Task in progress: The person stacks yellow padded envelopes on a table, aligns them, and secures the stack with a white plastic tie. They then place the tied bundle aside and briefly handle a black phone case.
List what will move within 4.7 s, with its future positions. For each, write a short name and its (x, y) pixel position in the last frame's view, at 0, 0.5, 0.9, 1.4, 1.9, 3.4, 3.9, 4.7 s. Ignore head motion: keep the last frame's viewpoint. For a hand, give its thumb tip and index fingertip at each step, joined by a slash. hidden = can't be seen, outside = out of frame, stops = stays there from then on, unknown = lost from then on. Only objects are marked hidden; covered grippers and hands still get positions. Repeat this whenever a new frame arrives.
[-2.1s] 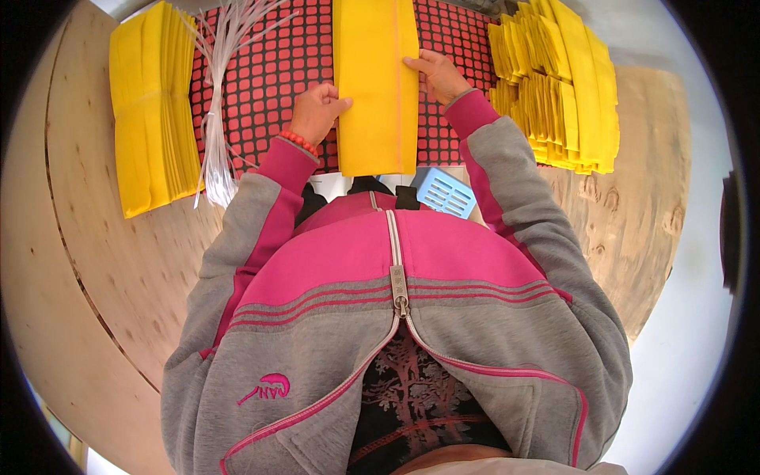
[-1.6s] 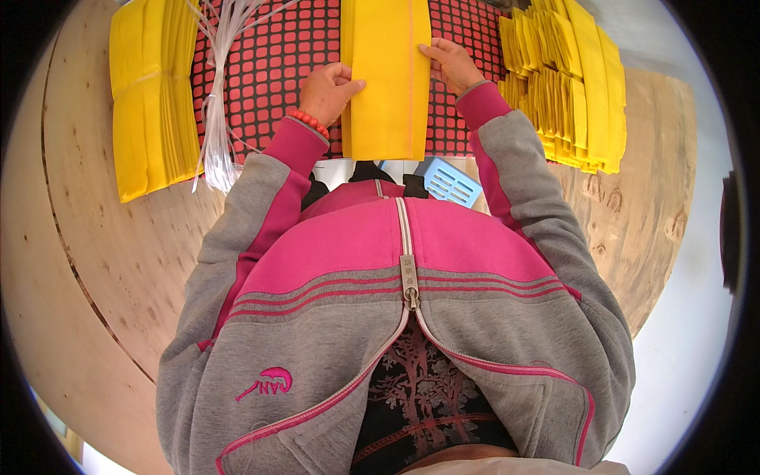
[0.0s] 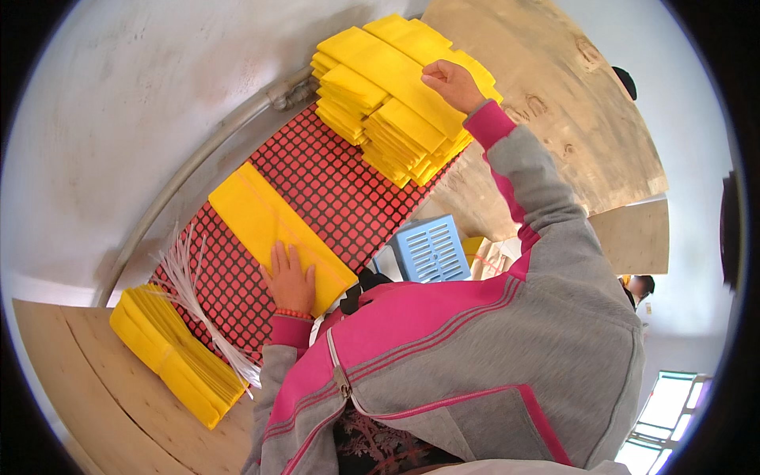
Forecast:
stack of yellow envelopes: (280, 237) (277, 238) (277, 238) (276, 239) (277, 238) (265, 261) (269, 264) (284, 242)
thin batch of yellow envelopes: (431, 62) (431, 62) (432, 62) (436, 64) (448, 46) (286, 238) stops
left hand: (311, 268)/(291, 247) (309, 271)/(289, 250) (307, 273)/(287, 252) (307, 275)/(286, 253) (307, 276)/(286, 253) (295, 269)/(297, 261) (293, 280)/(293, 281) (281, 289)/(279, 290)
right hand: (420, 81)/(423, 77) (445, 60)/(450, 58) (438, 58)/(448, 57) (441, 57)/(443, 55) (459, 39)/(451, 36) (296, 218)/(294, 214) (296, 215)/(295, 213) (308, 222)/(309, 215)

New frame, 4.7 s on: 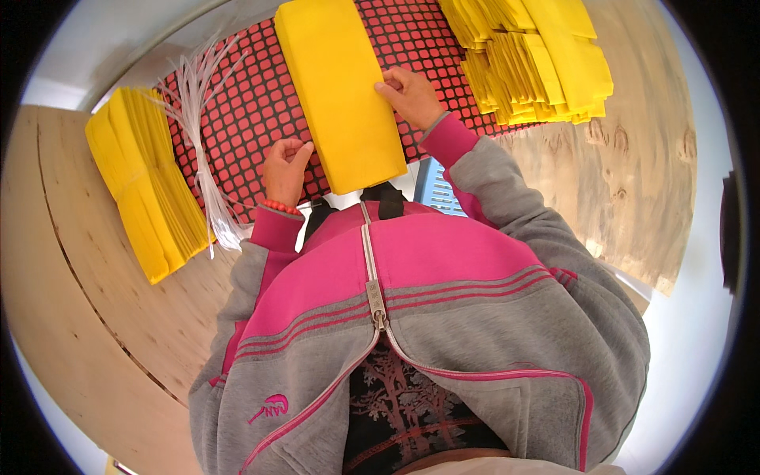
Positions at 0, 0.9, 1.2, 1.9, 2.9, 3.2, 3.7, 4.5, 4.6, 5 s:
left hand: (308, 143)/(303, 144) (324, 136)/(310, 129) (319, 132)/(307, 129) (311, 103)/(324, 110) (308, 84)/(328, 86) (317, 84)/(331, 84) (322, 95)/(320, 89) (322, 95)/(320, 89) (322, 94)/(322, 89) (328, 93)/(324, 91)
right hand: (378, 87)/(381, 83) (361, 65)/(388, 50) (347, 78)/(373, 48) (357, 76)/(365, 60) (372, 72)/(372, 59) stops

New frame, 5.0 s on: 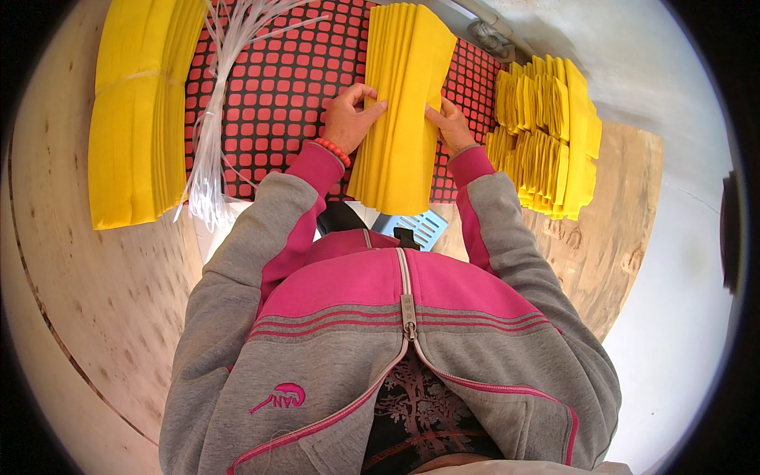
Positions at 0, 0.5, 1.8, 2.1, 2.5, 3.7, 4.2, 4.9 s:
bunch of white plastic ties: (213, 109) (213, 109) (213, 109) (213, 109) (213, 109) (215, 93) (228, 95) (217, 116)
left hand: (379, 103)/(374, 98) (379, 102)/(372, 97) (381, 54)/(353, 39) (373, 49)/(362, 35) (366, 52)/(350, 40) (211, 79)/(215, 73) (220, 91)/(242, 79) (213, 100)/(241, 94)
right hand: (424, 105)/(424, 94) (423, 106)/(423, 94) (442, 55)/(437, 56) (414, 40)/(414, 41) (424, 41)/(415, 41) (436, 85)/(431, 72) (287, 62)/(262, 79) (263, 124)/(256, 132)

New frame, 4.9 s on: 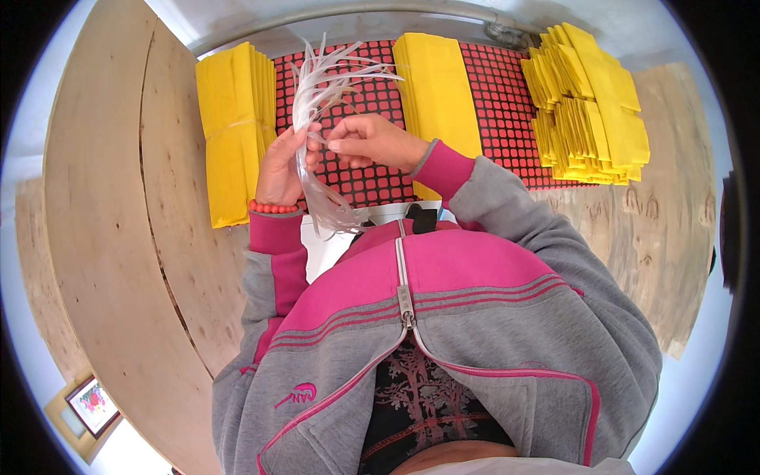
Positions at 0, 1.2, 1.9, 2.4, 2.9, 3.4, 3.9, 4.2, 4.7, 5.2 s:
bunch of white plastic ties: (302, 140) (295, 125) stops
single white plastic tie: (321, 140) (469, 58) (458, 100) (448, 118) (436, 105) (433, 115) stops
left hand: (296, 130)/(315, 125) (366, 125)/(371, 123) (393, 97)/(407, 96) (418, 118)/(429, 119) (393, 104)/(397, 111) (378, 118)/(380, 124) (387, 116)/(391, 121) (388, 113)/(393, 118) (387, 107)/(393, 115) (389, 106)/(396, 110)
right hand: (331, 138)/(329, 146) (510, 79)/(501, 79) (512, 115)/(513, 111) (470, 109)/(454, 110) (480, 103)/(475, 105) (477, 110)/(472, 112) (462, 116)/(461, 119) stops

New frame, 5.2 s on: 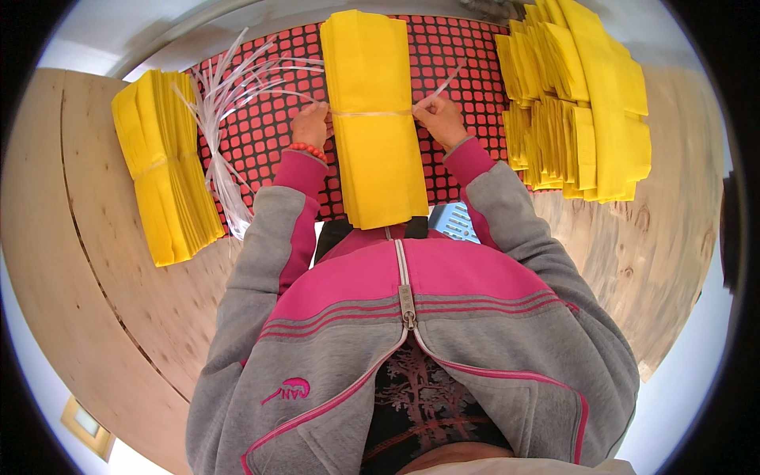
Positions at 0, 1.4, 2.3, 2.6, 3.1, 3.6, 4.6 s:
stack of yellow envelopes: (373, 116) (370, 117) (368, 140) stops
single white plastic tie: (372, 114) (369, 112) (367, 88) (419, 94) (363, 122) (400, 112) (376, 118)
left hand: (322, 103)/(331, 106) (334, 100)/(348, 98) (335, 142)/(350, 126) (341, 154)/(352, 140) (340, 130)/(340, 129) (368, 127)/(375, 123) (361, 110)/(375, 111)
right hand: (412, 108)/(415, 111) (409, 108)/(407, 111) (394, 108)/(381, 89) (408, 109)/(409, 108) (385, 116)/(393, 112) (370, 139)/(363, 132) (385, 127)/(394, 125)

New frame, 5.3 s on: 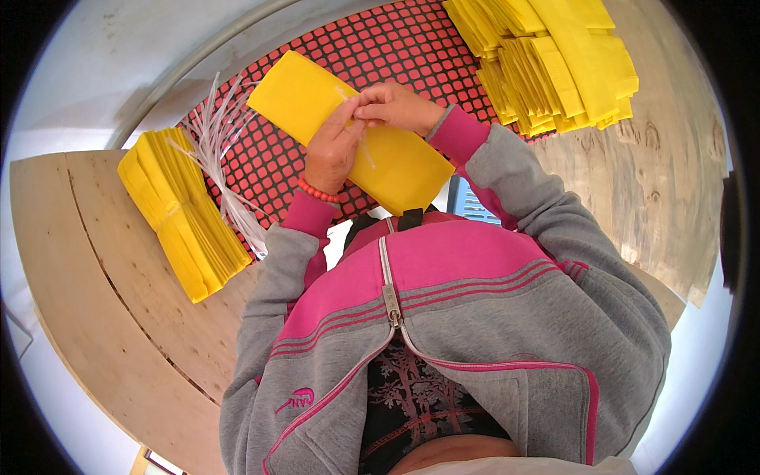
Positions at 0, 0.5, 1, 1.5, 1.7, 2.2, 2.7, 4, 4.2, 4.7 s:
single white plastic tie: (357, 126) (355, 119) (353, 114) (349, 122) (351, 127) (343, 127) (353, 120) (363, 108) (364, 114) (361, 109)
left hand: (359, 128)/(365, 116) (340, 134)/(337, 138) (343, 115)/(350, 126) (335, 119)/(342, 130) (330, 122)/(339, 134) (326, 103)/(335, 114) (346, 106)/(348, 105) (353, 106)/(350, 106) (360, 113)/(361, 111) (358, 116)/(356, 117)
right hand: (357, 112)/(355, 116) (366, 101)/(374, 99) (361, 90)/(369, 100) (354, 113)/(365, 110) (354, 113)/(364, 111) (354, 128)/(361, 119) (358, 107)/(363, 111) (380, 87)/(378, 102) (355, 92)/(361, 104) (359, 103)/(354, 97)

